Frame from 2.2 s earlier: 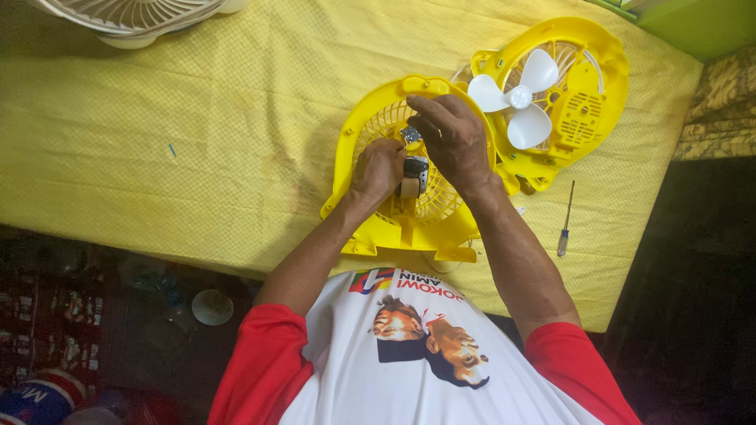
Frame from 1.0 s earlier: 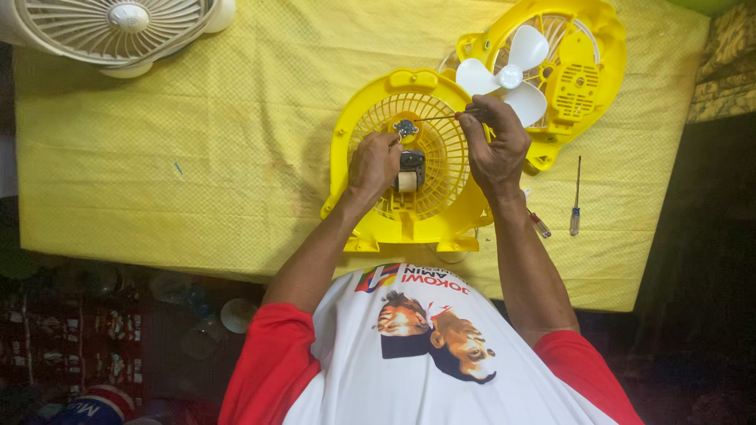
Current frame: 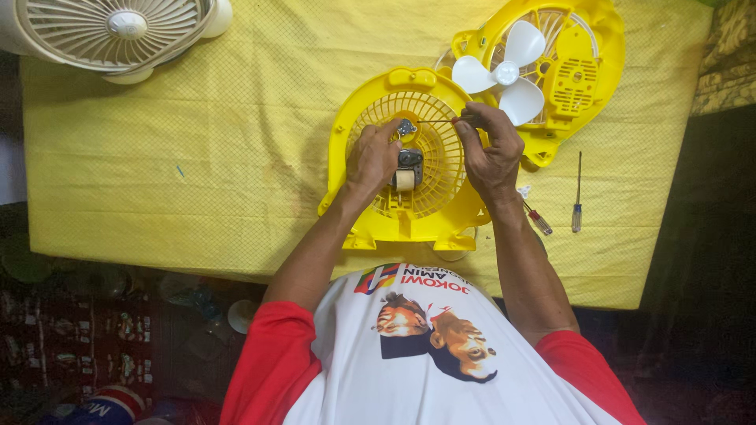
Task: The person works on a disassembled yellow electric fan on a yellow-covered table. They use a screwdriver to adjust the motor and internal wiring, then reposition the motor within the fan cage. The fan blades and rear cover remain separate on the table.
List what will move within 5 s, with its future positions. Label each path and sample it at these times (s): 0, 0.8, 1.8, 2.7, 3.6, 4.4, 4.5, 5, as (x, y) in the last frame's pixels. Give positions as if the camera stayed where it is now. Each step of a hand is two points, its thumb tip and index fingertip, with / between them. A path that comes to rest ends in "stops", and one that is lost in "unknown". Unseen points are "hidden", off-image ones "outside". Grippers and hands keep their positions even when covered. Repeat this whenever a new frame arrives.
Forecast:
small red-handled screwdriver: (450, 120) (452, 123) (445, 127) (442, 127) (432, 120) (420, 120) stops
left hand: (398, 146)/(395, 120) (406, 135)/(403, 116) stops
right hand: (460, 123)/(469, 105) (462, 127)/(472, 110) (451, 129)/(458, 111) (445, 131)/(452, 113) (441, 130)/(442, 98) (415, 113)/(428, 107) (416, 108)/(432, 107) (426, 115)/(425, 79)

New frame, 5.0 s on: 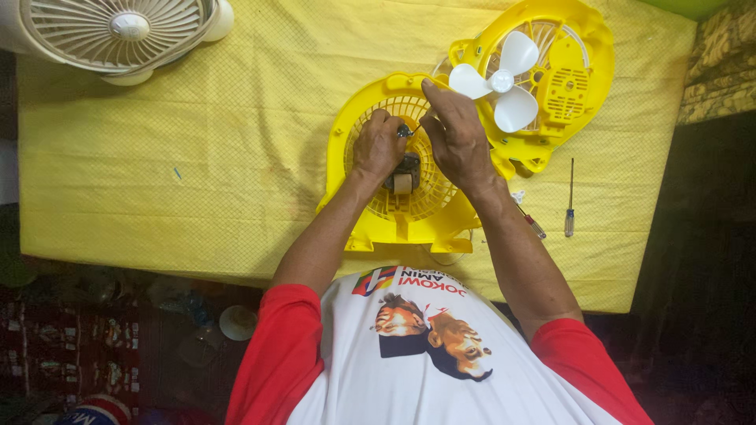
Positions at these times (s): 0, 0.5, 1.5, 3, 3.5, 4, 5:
small red-handled screwdriver: (421, 125) (420, 124) (421, 124) (427, 119) (417, 123) (415, 122) (481, 114)
left hand: (406, 139)/(402, 125) (404, 138)/(401, 126) (405, 137)/(402, 125) (401, 140)/(393, 113) (402, 141)/(390, 112) (403, 141)/(390, 112) (424, 125)/(421, 115)
right hand: (426, 118)/(426, 83) (423, 115)/(428, 101) (429, 117)/(427, 102) (437, 113)/(445, 100) (422, 122)/(431, 107) (421, 120)/(429, 105) (503, 131)/(509, 118)

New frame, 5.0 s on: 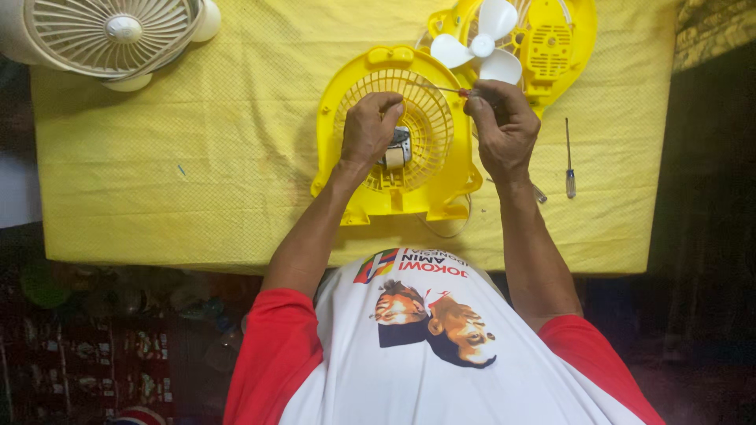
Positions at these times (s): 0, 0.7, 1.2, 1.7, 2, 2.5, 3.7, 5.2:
small red-handled screwdriver: (458, 91) (533, 172) (520, 198) (505, 197) (505, 197) (505, 197) hidden hidden
large green-handled screwdriver: hidden (528, 190) (528, 190) (531, 196) (527, 196) (554, 195) (438, 76) (414, 73)
left hand: (400, 106)/(397, 97) (526, 176)/(530, 166) (513, 194)/(520, 191) (508, 208)/(508, 203) (520, 218)/(524, 202) (534, 201)/(563, 186) (398, 93)/(407, 75) (371, 106)/(373, 84)
right hand: (473, 100)/(477, 85) (566, 195)/(567, 187) (537, 212)/(544, 207) (531, 214)/(547, 195) (533, 214)/(546, 200) (571, 218)/(577, 200) (439, 80)/(477, 15) (414, 86)/(429, 41)

